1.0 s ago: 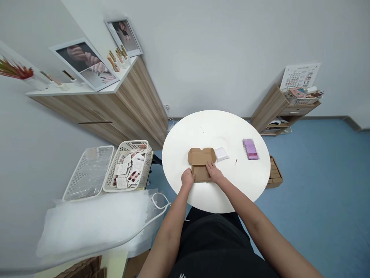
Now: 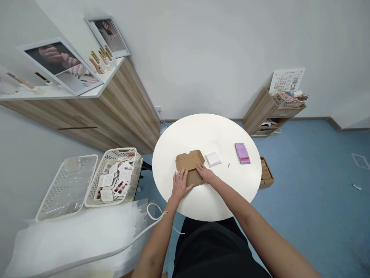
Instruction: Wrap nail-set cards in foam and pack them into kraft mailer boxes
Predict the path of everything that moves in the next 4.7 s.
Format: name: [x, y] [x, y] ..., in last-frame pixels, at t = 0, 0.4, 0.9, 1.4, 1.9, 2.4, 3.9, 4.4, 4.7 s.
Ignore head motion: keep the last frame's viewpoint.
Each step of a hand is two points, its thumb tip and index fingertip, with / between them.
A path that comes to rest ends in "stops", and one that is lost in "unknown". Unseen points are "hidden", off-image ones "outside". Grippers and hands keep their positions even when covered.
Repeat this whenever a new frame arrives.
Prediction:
kraft mailer box: [191, 168] [190, 165] [191, 166] [199, 161] [203, 160] [204, 162] [208, 173] [208, 170] [207, 167]
white foam-wrapped packet: [213, 159] [213, 159] [211, 160] [206, 167] [205, 170] [207, 170] hidden hidden hidden
left hand: [193, 182]/[187, 170] [195, 183]/[188, 168] [196, 183]/[188, 167] [204, 180]/[198, 163] [207, 180]/[203, 163] [190, 156]/[187, 155] [200, 188]/[199, 175] [201, 184]/[198, 174] [197, 171]/[197, 171]
right hand: [201, 184]/[195, 166] [201, 168]/[200, 156] [212, 157]/[216, 156] [208, 167]/[211, 165] [207, 168]/[209, 166] [211, 147]/[212, 150] [225, 180]/[217, 171] [223, 178]/[217, 169] [220, 165]/[216, 161]

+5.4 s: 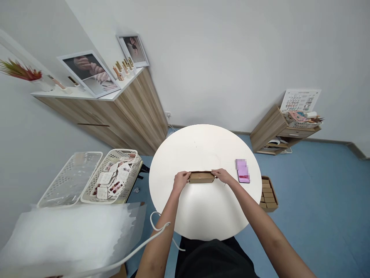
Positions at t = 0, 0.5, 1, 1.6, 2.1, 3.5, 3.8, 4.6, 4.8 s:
kraft mailer box: [202, 177] [201, 178] [200, 178] [199, 179] [204, 183] [300, 183] [280, 171] [261, 174] [263, 173]
left hand: [191, 172]/[192, 175] [190, 175]/[191, 176] [191, 175]/[188, 178] [188, 183]/[191, 175] [193, 184]/[198, 173] [281, 198]/[275, 188] [273, 192]/[269, 183] [265, 187]/[261, 179] [265, 187]/[262, 179]
right hand: [212, 173]/[210, 175] [214, 177]/[211, 171] [214, 177]/[211, 172] [209, 184]/[210, 171] [216, 191]/[213, 183] [311, 190]/[306, 183] [289, 175]/[284, 171] [263, 175]/[261, 170] [264, 177]/[263, 171]

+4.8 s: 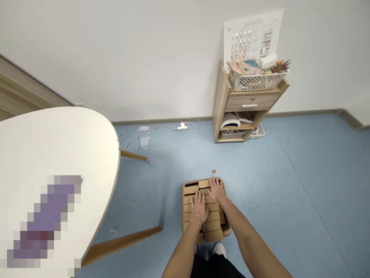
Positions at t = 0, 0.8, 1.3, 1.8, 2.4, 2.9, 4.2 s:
left hand: [206, 211]/[204, 194] outside unknown
right hand: [207, 190]/[209, 178] outside/[105, 261] unknown

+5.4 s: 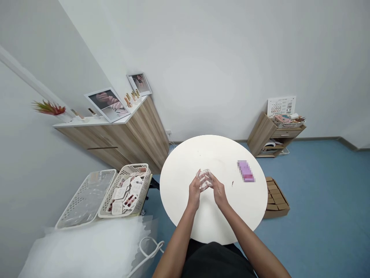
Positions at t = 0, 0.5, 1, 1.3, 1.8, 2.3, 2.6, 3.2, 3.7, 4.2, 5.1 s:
clear hinged plastic case: [204, 180] [206, 186] [206, 190] stops
card of dark red nails: hidden hidden hidden hidden [128, 204] [127, 208] [127, 207] [128, 200] [135, 199] [161, 192] [199, 191]
left hand: [199, 177]/[200, 170] [195, 181]/[199, 182] unknown
right hand: [213, 179]/[208, 171] [217, 180]/[215, 182] [214, 181]/[213, 180] [184, 177]/[183, 175] [133, 199]/[132, 193] [130, 202]/[128, 201] [133, 201]/[132, 201] [134, 196]/[133, 197] [144, 190]/[142, 191] [163, 197]/[161, 182] [204, 193]/[200, 185]

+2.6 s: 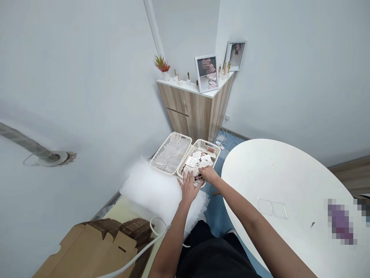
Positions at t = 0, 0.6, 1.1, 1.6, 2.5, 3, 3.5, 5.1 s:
clear hinged plastic case: [272, 208] [272, 208] [272, 208] [272, 208] [272, 208] [271, 203] [278, 207] [275, 183]
card of dark red nails: [198, 176] [202, 171] [207, 174] [239, 185] [264, 202] [266, 202] [273, 206] [274, 183]
left hand: [201, 182]/[194, 172] [199, 175]/[200, 171] [207, 177]/[208, 177] [237, 182]/[233, 183] [261, 219]/[265, 206] [260, 216]/[263, 203] [272, 231]/[279, 223] [271, 226]/[260, 196]
right hand: [203, 173]/[201, 172] [208, 171]/[206, 171] [218, 171]/[215, 170] [238, 190]/[241, 175] [269, 207]/[266, 196] [286, 211]/[284, 205] [286, 205]/[280, 200] [274, 186]/[276, 179]

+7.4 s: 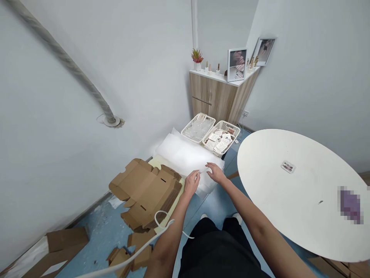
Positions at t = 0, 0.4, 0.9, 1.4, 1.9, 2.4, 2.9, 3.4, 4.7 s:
clear hinged plastic case: [288, 167] [288, 167] [288, 167] [288, 167] [287, 163] [287, 164] [272, 176] [268, 179] [270, 181]
card of dark red nails: [288, 167] [288, 167] [288, 167] [288, 167] [287, 163] [287, 164] [272, 177] [268, 180] [270, 181]
white foam sheet: [188, 158] [234, 163] [270, 172] [263, 167] [261, 170] [261, 170] [261, 170] [256, 172] [261, 170]
left hand: [198, 173]/[202, 171] [239, 174]/[242, 174] [268, 183]/[271, 186] [257, 180]/[261, 173] [271, 189]/[269, 175] [271, 189]/[269, 175] [270, 193]/[270, 178] [259, 184]/[263, 186] [266, 183]/[273, 180]
right hand: [208, 171]/[205, 166] [254, 162]/[247, 157] [298, 190]/[290, 185] [279, 190]/[274, 183] [291, 171]/[292, 165] [290, 167]/[294, 160] [278, 183]/[277, 171] [274, 186]/[275, 176] [279, 186]/[277, 181]

